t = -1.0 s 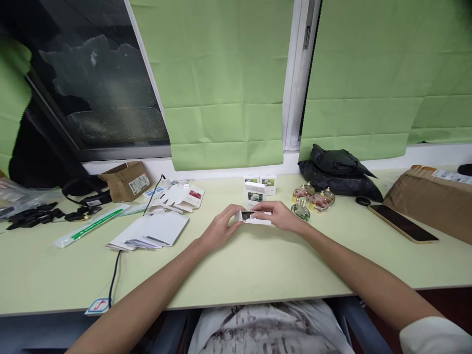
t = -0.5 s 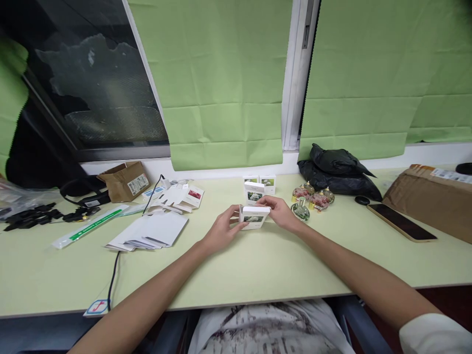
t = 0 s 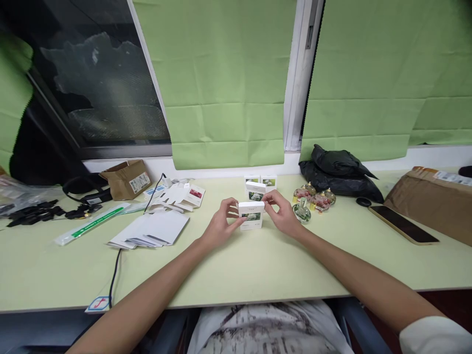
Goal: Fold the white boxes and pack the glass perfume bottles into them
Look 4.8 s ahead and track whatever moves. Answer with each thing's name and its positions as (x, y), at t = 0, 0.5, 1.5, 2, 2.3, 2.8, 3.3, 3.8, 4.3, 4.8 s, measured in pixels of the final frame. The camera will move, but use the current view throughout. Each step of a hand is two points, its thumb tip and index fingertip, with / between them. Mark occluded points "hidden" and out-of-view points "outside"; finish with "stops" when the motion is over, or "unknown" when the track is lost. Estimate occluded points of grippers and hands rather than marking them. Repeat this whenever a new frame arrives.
left hand: (244, 219)/(238, 205) (243, 221)/(234, 211) (244, 217)/(234, 206) (244, 217)/(242, 210) (244, 218)/(240, 210) (242, 219)/(243, 212) (245, 220)/(243, 212) (240, 217)/(242, 218) (249, 220)/(253, 202) (250, 221)/(252, 202)
right hand: (265, 203)/(263, 204) (270, 215)/(262, 213) (265, 217)/(260, 212) (264, 217)/(259, 210) (263, 217)/(260, 211) (262, 215)/(259, 209) (261, 216)/(259, 207) (261, 210)/(254, 203) (263, 205)/(256, 199) (265, 209)/(255, 205)

